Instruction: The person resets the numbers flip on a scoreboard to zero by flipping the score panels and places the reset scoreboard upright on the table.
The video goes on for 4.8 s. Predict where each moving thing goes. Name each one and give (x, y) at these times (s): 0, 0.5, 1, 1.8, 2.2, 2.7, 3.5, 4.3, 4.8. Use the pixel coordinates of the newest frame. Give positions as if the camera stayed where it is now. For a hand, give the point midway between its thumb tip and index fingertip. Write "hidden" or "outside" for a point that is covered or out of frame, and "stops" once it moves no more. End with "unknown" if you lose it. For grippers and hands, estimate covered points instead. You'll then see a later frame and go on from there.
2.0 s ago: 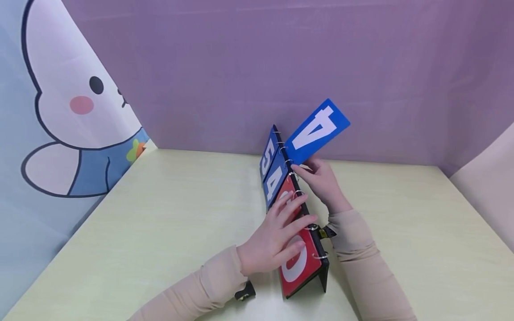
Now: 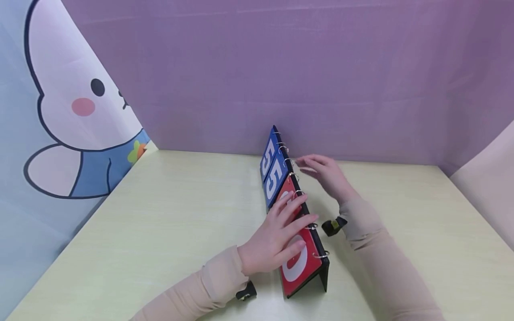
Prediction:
blue number card 5/6: hidden hidden hidden (303, 178) (304, 176) (304, 181) (306, 173) (321, 143) (309, 130)
right hand: (297, 161) (308, 177) (306, 179) (313, 184) (313, 183) (310, 184) (313, 176) (337, 136) (302, 138)

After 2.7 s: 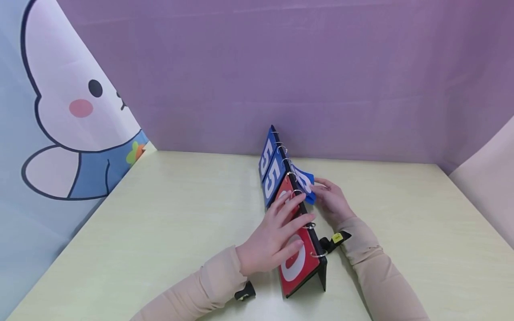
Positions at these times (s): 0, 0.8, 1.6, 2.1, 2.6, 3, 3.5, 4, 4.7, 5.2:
blue number card 5/6: (303, 181) (305, 172) (319, 142) (307, 130) (303, 128) (271, 134) (255, 138) (248, 164) (272, 180) (273, 179)
right hand: (309, 183) (312, 176) (335, 135) (300, 138) (285, 154) (279, 157) (276, 164) (272, 173) (270, 173) (304, 169)

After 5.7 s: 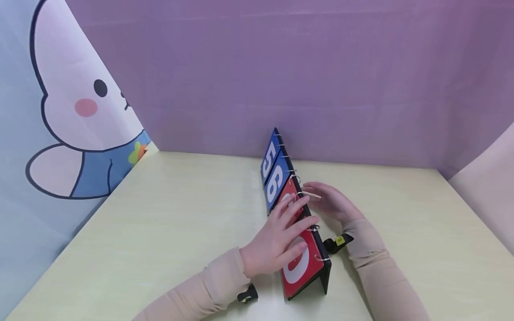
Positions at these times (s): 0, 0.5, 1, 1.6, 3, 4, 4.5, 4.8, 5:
blue number card 6/7: hidden hidden (302, 178) (311, 180) (318, 161) (315, 137) (302, 133) (288, 129) (269, 147)
right hand: (305, 185) (304, 186) (316, 183) (319, 179) (340, 149) (322, 115) (299, 127) (285, 148) (282, 159)

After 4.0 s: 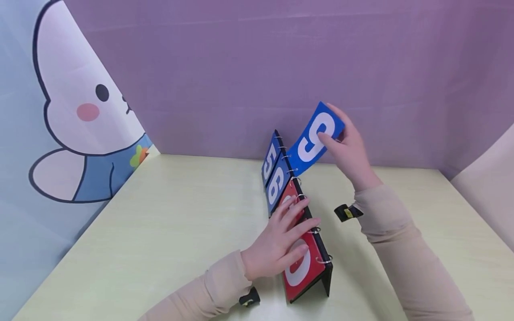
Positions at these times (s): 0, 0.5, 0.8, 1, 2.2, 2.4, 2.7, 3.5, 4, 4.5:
blue number card 6/7: (316, 138) (302, 134) (288, 131) (269, 149) (276, 188) stops
right hand: (321, 117) (299, 129) (285, 150) (282, 161) (281, 182) (277, 176) (295, 160) (309, 183) (305, 184) (316, 185)

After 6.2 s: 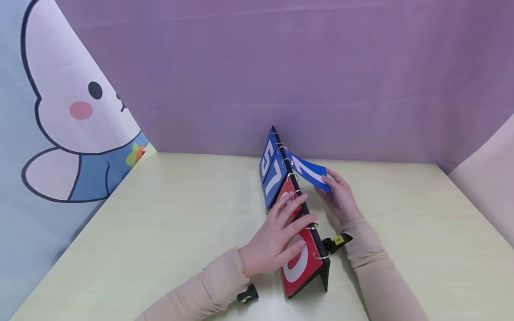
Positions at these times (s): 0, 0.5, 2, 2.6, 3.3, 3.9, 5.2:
blue number card 7/8: (310, 173) (317, 161) (279, 125) (248, 157) (256, 175) (275, 183) (273, 180)
right hand: (321, 172) (336, 153) (278, 149) (272, 167) (278, 175) (281, 177) (297, 184)

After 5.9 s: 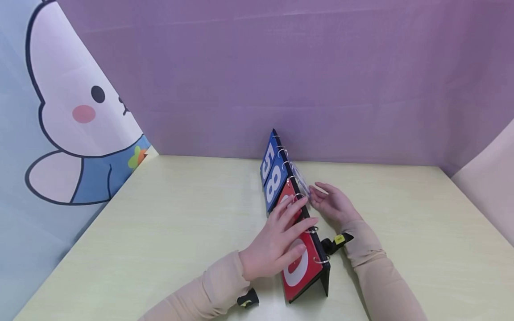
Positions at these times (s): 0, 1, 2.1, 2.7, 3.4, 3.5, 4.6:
blue number card 8/9: (300, 179) (305, 183) (309, 171) (313, 162) (318, 140) (316, 138) (260, 136)
right hand: (314, 183) (313, 186) (319, 171) (328, 158) (331, 125) (328, 122) (253, 134)

